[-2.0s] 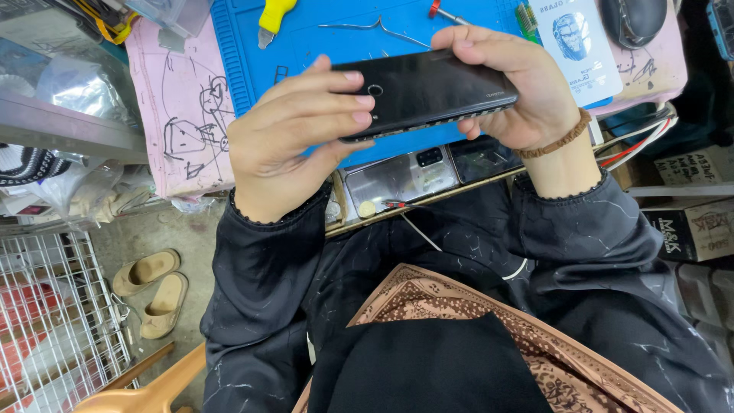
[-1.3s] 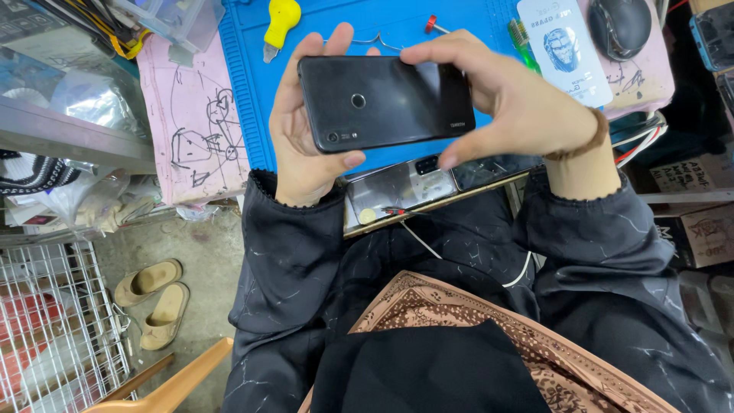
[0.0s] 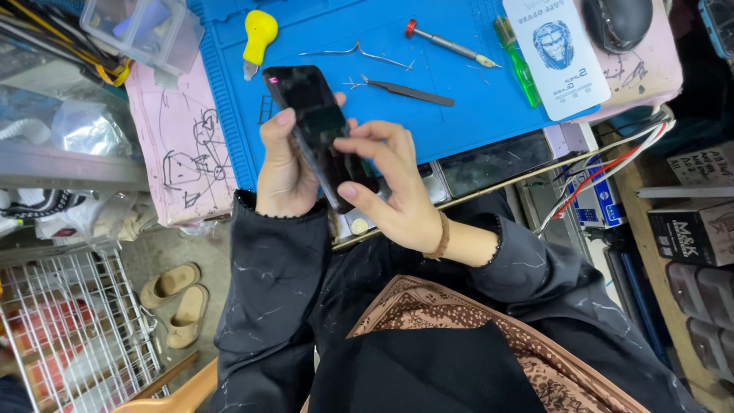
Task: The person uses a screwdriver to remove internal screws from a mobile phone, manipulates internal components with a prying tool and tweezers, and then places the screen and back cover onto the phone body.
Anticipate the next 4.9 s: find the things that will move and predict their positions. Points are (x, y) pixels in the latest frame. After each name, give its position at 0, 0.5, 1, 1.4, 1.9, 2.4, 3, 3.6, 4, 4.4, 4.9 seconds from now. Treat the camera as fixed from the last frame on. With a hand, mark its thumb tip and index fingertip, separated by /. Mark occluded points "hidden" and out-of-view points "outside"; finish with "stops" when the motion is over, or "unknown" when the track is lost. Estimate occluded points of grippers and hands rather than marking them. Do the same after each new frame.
black phone back cover: (307, 145) (321, 136) (323, 142) (322, 135) (324, 135) (327, 141) (327, 141) (327, 142) (326, 143) (324, 141) (309, 141)
phone body with black screen: (321, 138) (333, 130) (334, 135) (342, 127) (356, 112) (359, 112) (361, 114) (353, 118) (350, 124) (363, 114) (312, 124)
left hand: (283, 108)/(321, 94) (314, 123)/(324, 98) (314, 120)/(329, 92) (296, 102)/(324, 101) (298, 108)/(328, 105) (302, 115)/(333, 113) (303, 116)/(334, 113) (307, 116)/(336, 112) (306, 116)/(336, 113) (302, 114)/(333, 115) (269, 112)/(298, 88)
right hand: (340, 195)/(345, 143) (337, 175)/(351, 105) (339, 166)/(334, 118) (349, 146)/(332, 107) (371, 123)/(342, 113) (372, 119)/(344, 105) (371, 118)/(343, 95) (368, 128)/(339, 100) (365, 134)/(336, 103) (365, 119)/(347, 92) (331, 159)/(321, 91)

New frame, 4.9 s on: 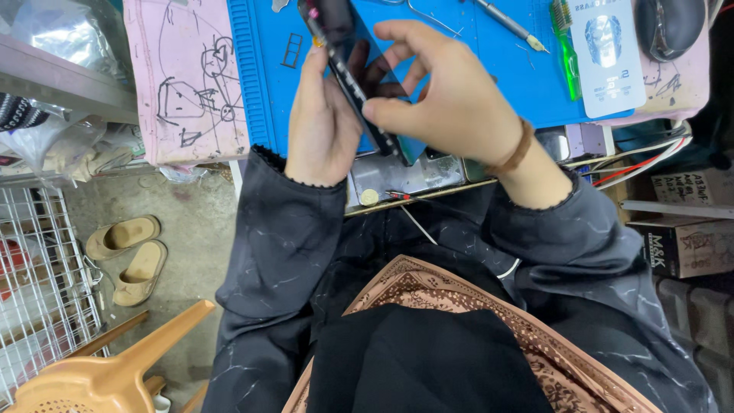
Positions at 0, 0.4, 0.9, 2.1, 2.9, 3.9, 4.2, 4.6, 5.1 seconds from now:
black phone back cover: (350, 92) (355, 54) (346, 53) (354, 62) (363, 76) (366, 74) (363, 73) (367, 81) (361, 68)
phone body with black screen: (361, 71) (346, 97) (338, 100) (327, 88) (325, 85) stops
left hand: (315, 49)/(349, 28) (270, 76)/(358, 49) (325, 97)/(339, 34) (316, 76)/(312, 60) (302, 79)/(319, 66) (293, 78)/(318, 62) (300, 75)/(320, 59) (301, 66)/(325, 53) (302, 70)/(325, 51)
right hand: (376, 116)/(379, 36) (341, 134)/(359, 75) (349, 127)/(349, 85) (341, 136)/(362, 105) (363, 56)/(373, 50) (367, 44)/(377, 44) (358, 45)/(373, 47) (367, 45)/(376, 41) (368, 42)/(355, 24)

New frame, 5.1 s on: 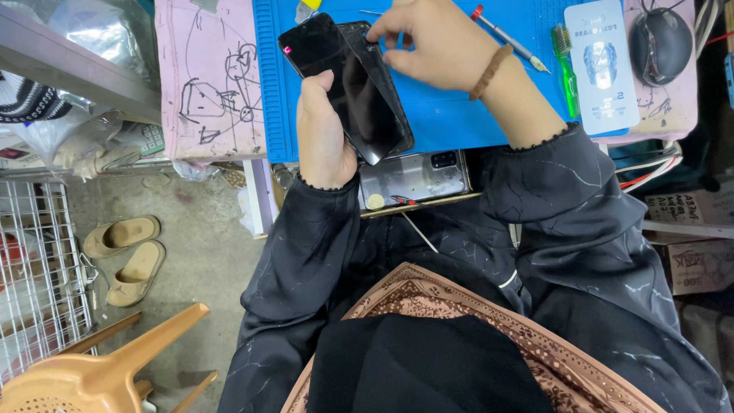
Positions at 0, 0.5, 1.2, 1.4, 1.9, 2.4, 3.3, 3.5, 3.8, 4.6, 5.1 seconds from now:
black phone back cover: (377, 78) (377, 80) (378, 78) (378, 78) (378, 78) (378, 77) (379, 77) (379, 78) (383, 71) (372, 99) (381, 96)
phone body with black screen: (342, 88) (343, 88) (343, 86) (343, 86) (344, 87) (345, 84) (346, 85) (344, 86) (347, 81) (374, 67) (398, 74)
left hand: (322, 76)/(345, 60) (318, 76)/(339, 64) (322, 75)/(344, 71) (323, 75)/(344, 72) (324, 71)/(348, 64) (325, 71)/(350, 60) (322, 74)/(346, 64) (325, 74)/(349, 62) (319, 74)/(343, 67) (352, 95)/(338, 84) (383, 117)/(341, 57)
right hand: (386, 54)/(374, 37) (387, 58)/(385, 52) (387, 55)/(382, 36) (387, 44)/(383, 23) (387, 40)/(380, 24) (386, 44)/(385, 26) (391, 33)/(394, 43) (396, 38)/(402, 34) (373, 155)/(384, 111) (404, 120)/(396, 84) (426, 105)/(413, 80)

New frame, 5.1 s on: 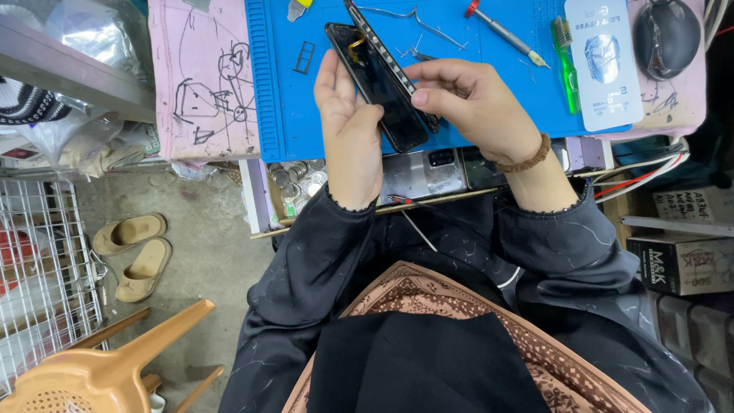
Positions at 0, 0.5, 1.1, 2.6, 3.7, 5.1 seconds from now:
black phone back cover: (374, 89) (379, 81) (379, 80) (434, 63) (465, 85) (476, 110)
phone body with black screen: (390, 67) (390, 63) (386, 73) hidden hidden (478, 98)
left hand: (376, 111)/(332, 51) (384, 107)/(341, 39) (389, 102)/(346, 34) (373, 71)/(372, 45) (372, 88)/(395, 124) (410, 132)/(406, 94)
right hand: (418, 97)/(406, 73) (415, 102)/(403, 80) (410, 112)/(400, 85) (482, 99)/(458, 78) (539, 88)/(504, 55) (623, 64)/(524, 49)

